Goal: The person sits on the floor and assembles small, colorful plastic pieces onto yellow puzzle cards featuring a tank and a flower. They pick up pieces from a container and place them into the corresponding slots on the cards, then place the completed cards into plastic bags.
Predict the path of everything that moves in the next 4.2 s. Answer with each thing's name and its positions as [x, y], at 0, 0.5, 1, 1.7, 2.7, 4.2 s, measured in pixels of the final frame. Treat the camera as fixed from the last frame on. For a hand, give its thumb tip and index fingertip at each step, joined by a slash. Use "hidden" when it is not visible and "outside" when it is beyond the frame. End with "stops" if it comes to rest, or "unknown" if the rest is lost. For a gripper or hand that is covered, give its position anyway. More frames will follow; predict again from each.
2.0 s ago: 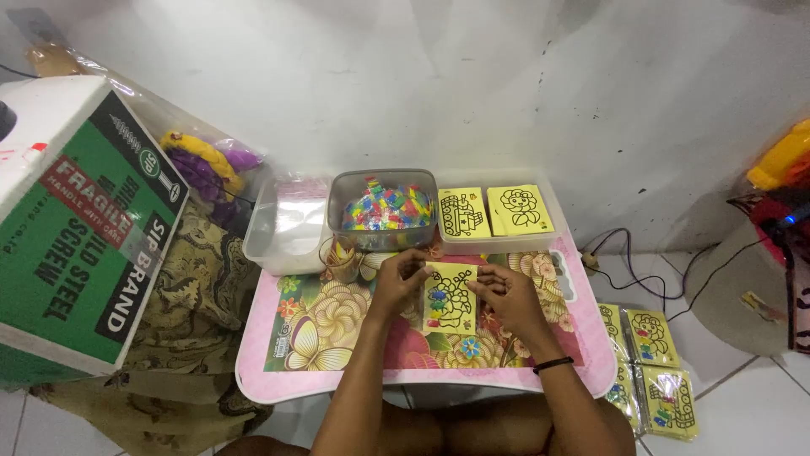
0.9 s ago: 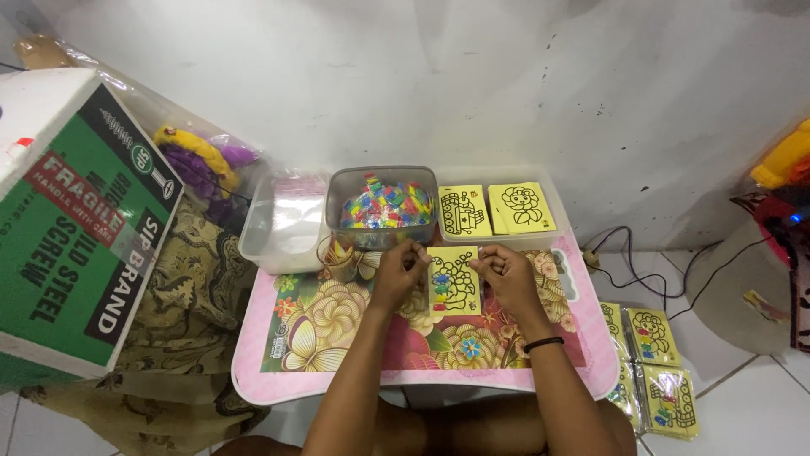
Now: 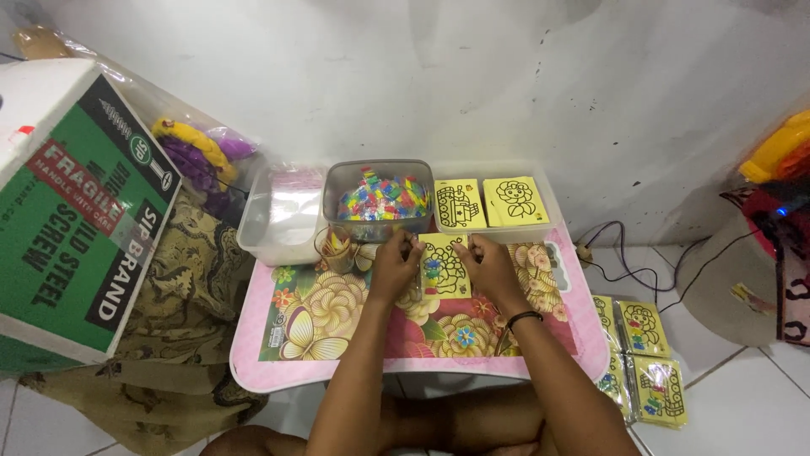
bagged yellow picture card with colorful pieces: [444, 266] [446, 266] [446, 275] [449, 283] [629, 288] [632, 311]
left hand: [418, 241]/[416, 249] [422, 241]/[418, 249] [421, 249]/[417, 256] [424, 251]/[421, 271] [407, 245]/[411, 257] [409, 241]/[409, 259]
right hand: [456, 246]/[466, 262] [460, 247]/[471, 264] [464, 250]/[468, 247] [465, 258]/[467, 248] [653, 273]/[649, 267] [613, 323]/[626, 298]

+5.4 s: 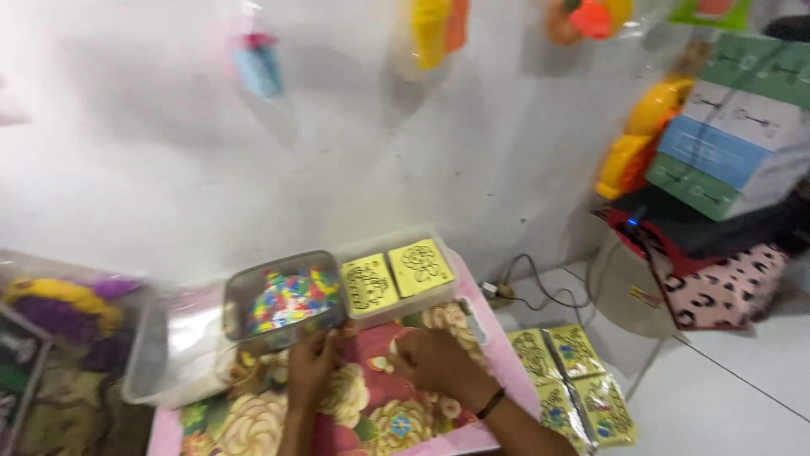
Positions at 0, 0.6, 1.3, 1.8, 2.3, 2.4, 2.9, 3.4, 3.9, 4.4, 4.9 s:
clear plastic bag: hidden hidden hidden hidden hidden hidden hidden hidden hidden [198, 326] [310, 347]
left hand: [334, 336]/[342, 343] [342, 333]/[346, 343] [336, 342]/[339, 347] [331, 341]/[334, 347] [333, 338]/[337, 346] [334, 340]/[337, 347] [343, 377]/[341, 375] [186, 324]/[184, 307] [202, 356]/[216, 335] [192, 336]/[203, 337] [294, 369]/[304, 372]
right hand: [398, 358]/[420, 369] [360, 365]/[376, 367] [354, 364]/[372, 367] [355, 354]/[373, 363] [356, 343]/[369, 357] [355, 342]/[367, 358] [358, 337]/[365, 354] [366, 330]/[366, 343] [363, 327]/[369, 344] [366, 329]/[370, 347] [387, 325]/[373, 345]

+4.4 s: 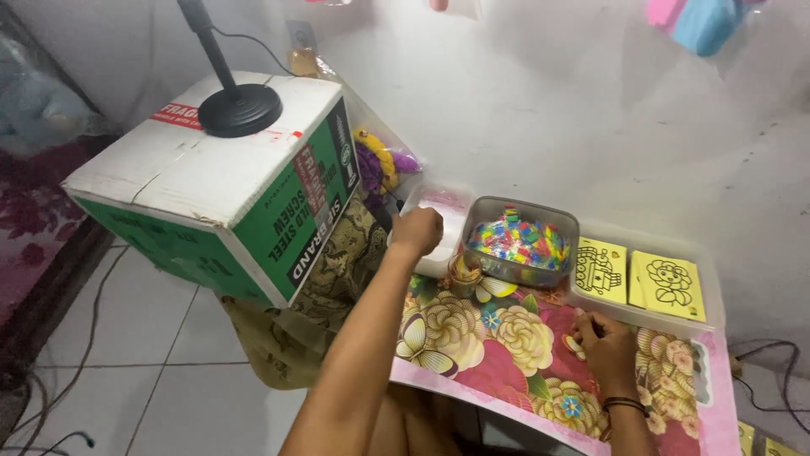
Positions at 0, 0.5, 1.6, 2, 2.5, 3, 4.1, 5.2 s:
clear plastic bag: [438, 225] [551, 302] [550, 345] [567, 338] [561, 340] stops
left hand: [431, 230]/[436, 235] [527, 310]/[534, 318] [518, 323]/[514, 294] [545, 346]/[546, 331] [539, 332]/[541, 330] [534, 328]/[535, 326] [534, 322]/[532, 315] [530, 328]/[529, 323]
right hand: [580, 314]/[572, 332] [609, 325]/[579, 333] [599, 347]/[610, 320] [607, 338]/[617, 315] [593, 347]/[622, 306] [583, 349]/[614, 308] [612, 342]/[624, 321] [597, 348]/[594, 331]

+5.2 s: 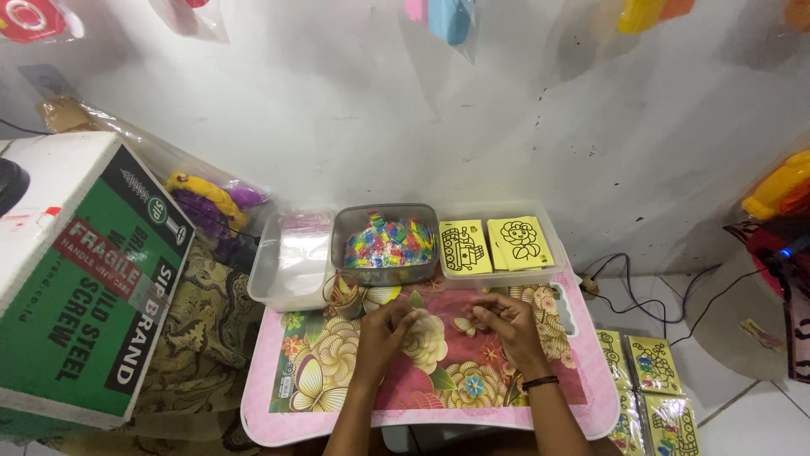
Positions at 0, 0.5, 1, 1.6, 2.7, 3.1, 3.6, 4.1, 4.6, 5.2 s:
yellow tank picture card: [464, 247] [464, 247] [464, 247] [464, 247] [460, 237] [506, 261] [491, 292] [501, 288] [489, 293] [487, 294]
clear plastic bag: [443, 317] [443, 317] [438, 310] [448, 307] [419, 308] [418, 312] [425, 313] [434, 308] [434, 312] [436, 314]
left hand: [416, 317]/[415, 312] [423, 317]/[424, 309] [418, 307]/[421, 305] [397, 298]/[407, 302] [389, 292]/[402, 290] [381, 297]/[394, 297] [392, 300]/[401, 302] [396, 301]/[406, 299] [402, 302]/[410, 301] [409, 309]/[414, 300]
right hand: [476, 313]/[470, 298] [478, 307]/[462, 305] [470, 310]/[447, 292] [524, 284]/[511, 279] [470, 250]/[486, 242] [503, 279]/[551, 239] [501, 301]/[525, 284] [509, 299]/[532, 293] [499, 304]/[523, 282] [496, 306]/[513, 279]

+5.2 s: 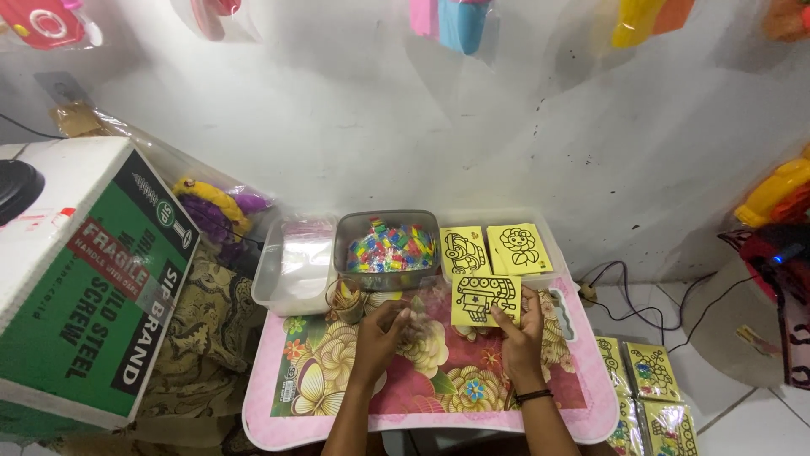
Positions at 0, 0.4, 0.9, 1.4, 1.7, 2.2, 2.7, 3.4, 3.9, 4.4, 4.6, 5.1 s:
yellow tank picture card: [486, 300] [506, 288] [505, 301] [485, 315] [490, 314] [481, 323] [473, 329] [475, 332] [473, 335] [472, 329] [475, 325] [467, 325]
left hand: [409, 315]/[413, 307] [401, 309]/[408, 306] [400, 313]/[404, 313] [404, 316]/[402, 314] [404, 315]/[401, 314] [403, 314]/[400, 314] [403, 314]/[400, 314] [406, 315]/[403, 318] [404, 316]/[401, 320] [405, 315]/[402, 320] [408, 316]/[405, 319] [414, 320]/[415, 319]
right hand: [494, 313]/[512, 286] [510, 306]/[540, 286] [508, 309]/[539, 287] [496, 316]/[504, 289] [502, 315]/[510, 289] [493, 319]/[496, 296] [474, 320]/[484, 301] [474, 320]/[489, 292] [474, 326]/[484, 297] [476, 324]/[493, 288] [478, 323]/[502, 281] [472, 327]/[494, 281]

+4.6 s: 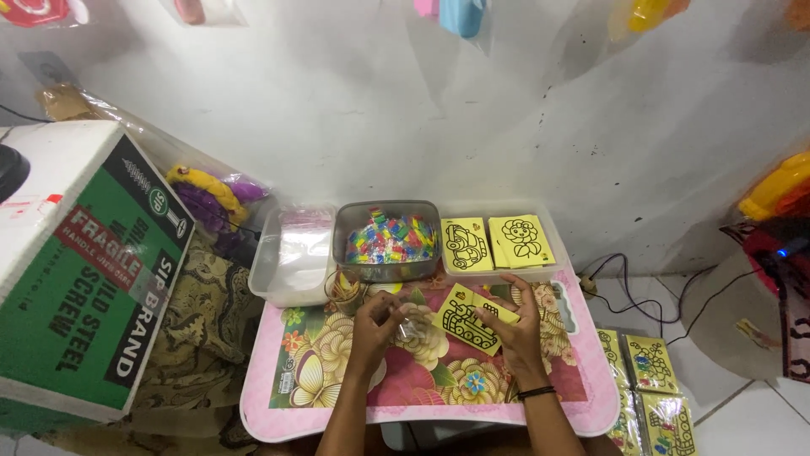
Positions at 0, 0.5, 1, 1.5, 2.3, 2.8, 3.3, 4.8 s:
yellow tank picture card: [475, 319] [466, 319] [452, 317] [440, 308] [434, 313] [423, 319] [425, 320] [428, 313]
clear plastic bag: [427, 322] [441, 319] [441, 318] [439, 311] [437, 314] [435, 319] [436, 319] [439, 313]
left hand: [407, 310]/[404, 313] [414, 314]/[415, 312] [426, 318]/[421, 313] [418, 312]/[416, 312] [419, 316]/[417, 311] [420, 320]/[417, 315] [421, 321]/[416, 317] [421, 315]/[418, 309]
right hand: [478, 316]/[503, 275] [472, 320]/[494, 275] [480, 307]/[503, 271] [480, 309]/[498, 275] [480, 315]/[493, 279] [472, 321]/[489, 273] [469, 324]/[484, 275] [503, 303]/[515, 283]

